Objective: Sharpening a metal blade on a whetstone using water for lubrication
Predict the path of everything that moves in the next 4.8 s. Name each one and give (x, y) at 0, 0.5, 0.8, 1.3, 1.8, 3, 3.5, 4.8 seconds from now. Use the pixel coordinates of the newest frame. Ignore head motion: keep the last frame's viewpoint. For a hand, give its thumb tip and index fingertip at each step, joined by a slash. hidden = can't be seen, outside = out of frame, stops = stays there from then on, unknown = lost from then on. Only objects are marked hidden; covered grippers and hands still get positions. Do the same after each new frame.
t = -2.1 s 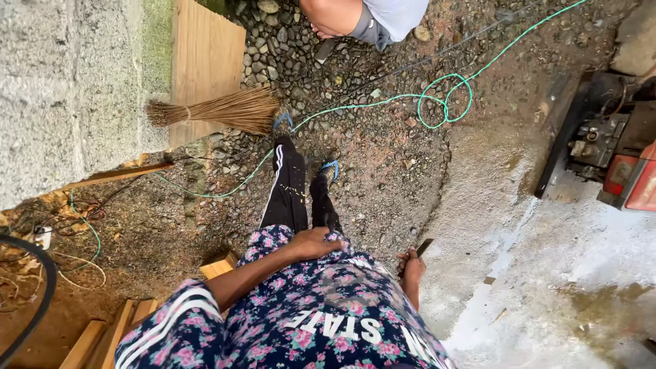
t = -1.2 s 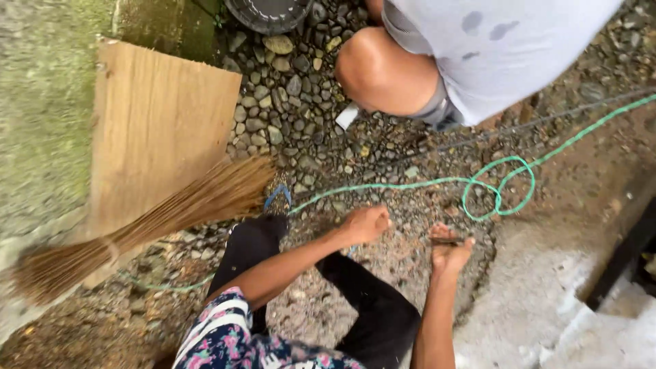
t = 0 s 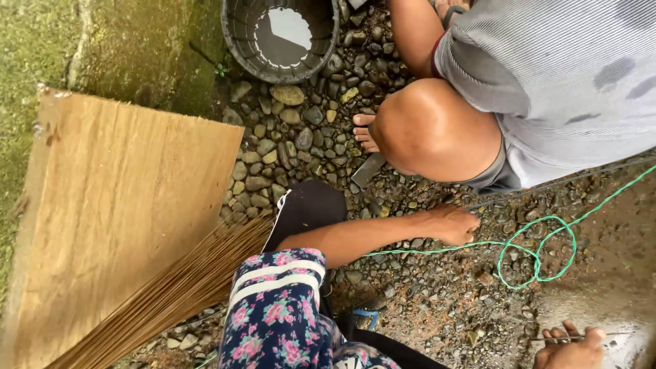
flat metal plane blade: (574, 338) (543, 319) (543, 320) (546, 322) (545, 319) (546, 319) (545, 318) (578, 325)
left hand: (465, 238)/(463, 237) (458, 232)/(455, 231) (455, 232)/(455, 232) (451, 229)/(453, 230) (451, 230)/(451, 230) (447, 229)/(450, 232) (448, 228)/(451, 230) (415, 199)/(428, 200)
right hand: (598, 334)/(585, 327) (571, 313)/(556, 307) (570, 315)/(556, 309) (573, 317)/(559, 312) (573, 313)/(560, 308) (571, 312)/(559, 309) (571, 310)/(559, 306) (615, 332)/(596, 314)

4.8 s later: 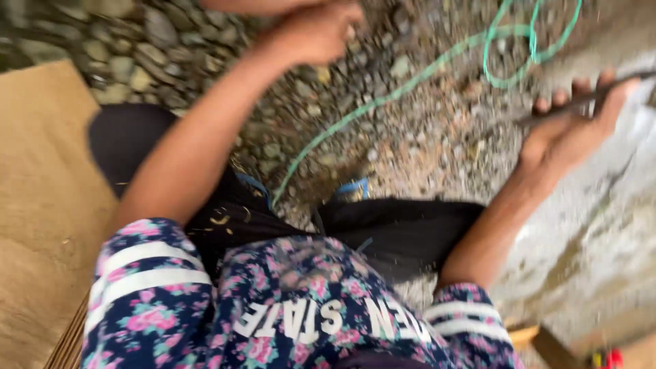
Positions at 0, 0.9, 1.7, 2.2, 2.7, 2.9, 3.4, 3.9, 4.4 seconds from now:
flat metal plane blade: (582, 99) (606, 51) (585, 55) (584, 60) (587, 58) (586, 57) (581, 54) (581, 53) (592, 48)
left hand: (339, 35)/(360, 26) (381, 67)/(380, 41) (377, 65)/(397, 40) (377, 72)/(394, 46) (375, 71)/(392, 46) stops
right hand: (633, 89)/(608, 74) (655, 42)/outside (640, 39)/(612, 30) (639, 42)/(611, 33) (642, 40)/(611, 29) (641, 38)/(613, 26) (635, 33)/(606, 26) (637, 29)/(607, 25) (640, 34)/outside

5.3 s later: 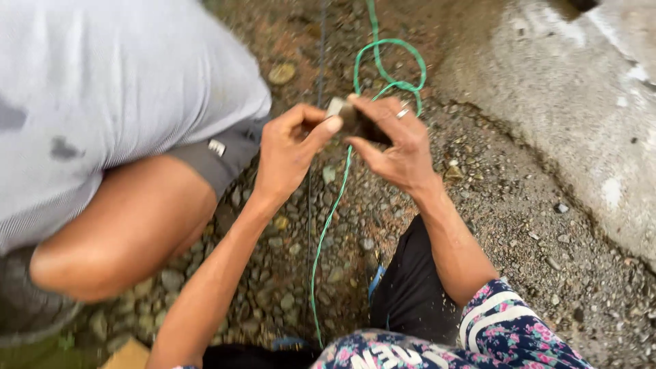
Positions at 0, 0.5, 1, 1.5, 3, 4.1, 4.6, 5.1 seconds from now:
flat metal plane blade: (359, 121) (364, 132) (351, 141) (361, 149) (380, 157) hidden hidden (495, 96)
left hand: (337, 122)/(332, 121) (321, 125)/(330, 130) (313, 118)/(328, 119) (330, 120)/(345, 117) (338, 138)/(365, 123) (323, 180)/(324, 176) (201, 239)/(200, 243) (182, 246)/(185, 240)
right hand: (345, 138)/(353, 101) (349, 148)/(359, 111) (346, 156)/(358, 116) (352, 167)/(366, 125) (360, 171)/(378, 133) unknown

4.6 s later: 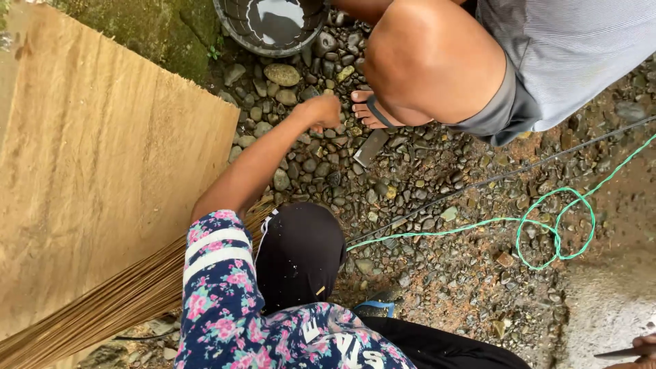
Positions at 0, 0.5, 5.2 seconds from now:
flat metal plane blade: hidden (625, 339) (320, 120)
left hand: (336, 129)/(330, 129) (341, 120)/(340, 118) outside

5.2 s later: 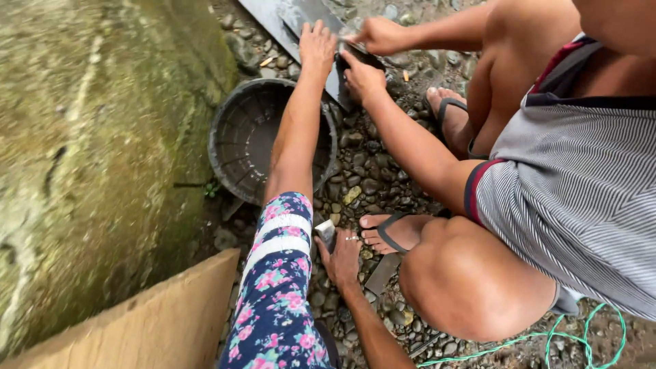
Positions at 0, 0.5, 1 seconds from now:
flat metal plane blade: (328, 238) (325, 247) outside
right hand: (317, 238)/(336, 230) (313, 245)/(335, 237) outside/(347, 356)

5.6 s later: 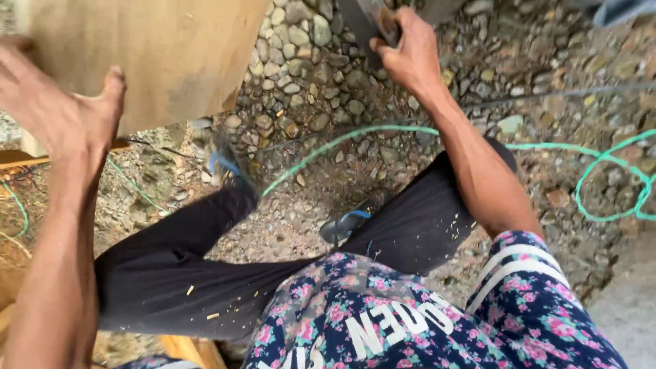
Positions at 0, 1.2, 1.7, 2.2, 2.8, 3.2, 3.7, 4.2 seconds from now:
flat metal plane blade: (381, 21) (485, 79) (444, 63) (394, 45) (343, 27) (329, 10) outside outside
square plywood board: (138, 56) (316, 91) (315, 92) (316, 93) (318, 64) (324, 59) stops
dark gray rectangular whetstone: (359, 26) (456, 86) (404, 67) (349, 28) outside outside outside outside
left hand: (118, 75)/(42, 57) (326, 188)/(335, 149) (339, 149)/(346, 131) (300, 81)/(288, 33) (271, 66)/(280, 32) (280, 79)/(280, 39) (275, 43)/(275, 23) outside
right hand: (374, 47)/(389, 36) (480, 100)/(500, 97) (436, 88)/(450, 77) unknown

